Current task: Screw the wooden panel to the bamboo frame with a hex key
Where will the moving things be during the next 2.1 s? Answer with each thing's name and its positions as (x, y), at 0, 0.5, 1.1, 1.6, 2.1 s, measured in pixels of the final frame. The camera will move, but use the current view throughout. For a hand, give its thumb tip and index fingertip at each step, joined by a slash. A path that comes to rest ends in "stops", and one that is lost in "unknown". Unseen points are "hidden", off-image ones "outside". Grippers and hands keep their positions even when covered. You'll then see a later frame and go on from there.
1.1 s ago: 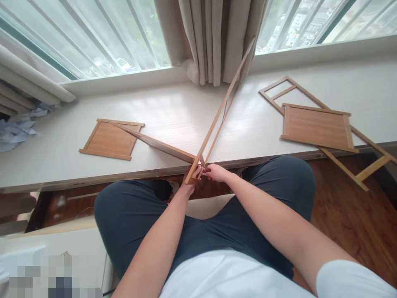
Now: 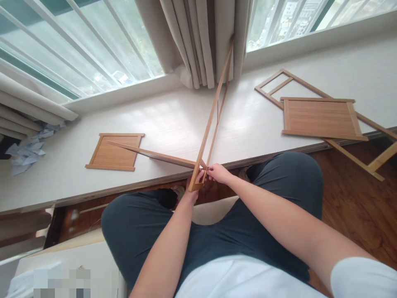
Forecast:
long bamboo ladder frame: (215, 113) (215, 111) (215, 110) (211, 114) (200, 114)
wooden shelf panel: (158, 156) (159, 156) (156, 156) (152, 153) (146, 146)
left hand: (206, 171)/(205, 172) (196, 178)/(196, 180) (191, 181)/(189, 166) (190, 176)/(189, 161) (173, 179)/(168, 167)
right hand: (207, 173)/(207, 177) (206, 167)/(208, 171) (201, 169)/(202, 167) (206, 160)/(205, 160) (204, 171)/(209, 177)

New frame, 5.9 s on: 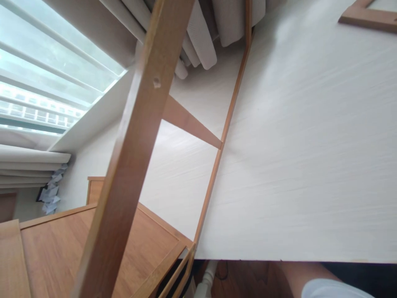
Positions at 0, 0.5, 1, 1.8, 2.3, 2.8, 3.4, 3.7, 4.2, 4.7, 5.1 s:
long bamboo ladder frame: hidden hidden hidden (143, 292) (162, 236) (178, 191) (183, 211) (191, 222) stops
wooden shelf panel: hidden hidden hidden outside outside outside outside (86, 293) stops

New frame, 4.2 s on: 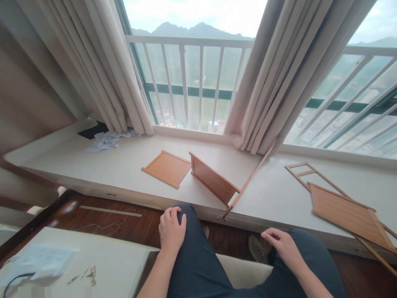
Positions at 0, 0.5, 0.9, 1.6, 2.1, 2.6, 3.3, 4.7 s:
long bamboo ladder frame: (250, 180) (250, 180) (250, 180) (256, 172) (256, 172) (257, 171) stops
small metal hex key: (261, 236) (248, 211) (251, 202) (248, 193) stops
left hand: (181, 216)/(180, 213) (180, 212)/(180, 211) (203, 211)/(203, 213) (243, 196)/(241, 186) stops
right hand: (261, 233)/(264, 241) (252, 212)/(249, 212) (252, 201)/(250, 202) (253, 196)/(251, 200) (252, 198)/(250, 201) (253, 198)/(252, 201) (254, 200)/(251, 197) (251, 200)/(248, 193)

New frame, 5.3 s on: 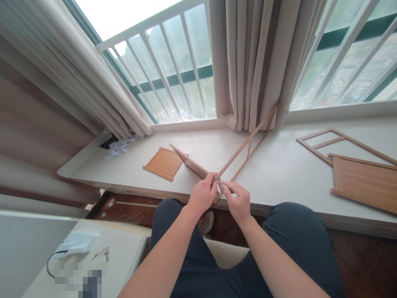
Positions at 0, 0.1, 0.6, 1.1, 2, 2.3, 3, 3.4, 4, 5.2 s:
small metal hex key: (220, 184) (221, 184) (223, 184) (237, 186) (226, 206) stops
left hand: (216, 183)/(219, 176) (216, 183)/(219, 176) (216, 183)/(219, 176) (198, 187)/(201, 180) (215, 201)/(216, 203) (219, 202)/(221, 203) stops
right hand: (224, 186)/(219, 183) (224, 186)/(219, 184) (227, 185)/(222, 187) (240, 184)/(236, 189) (227, 206)/(224, 207) (228, 206)/(226, 206) (226, 204)/(225, 206) (227, 206)/(225, 208) (226, 206)/(224, 209) (229, 209)/(227, 205)

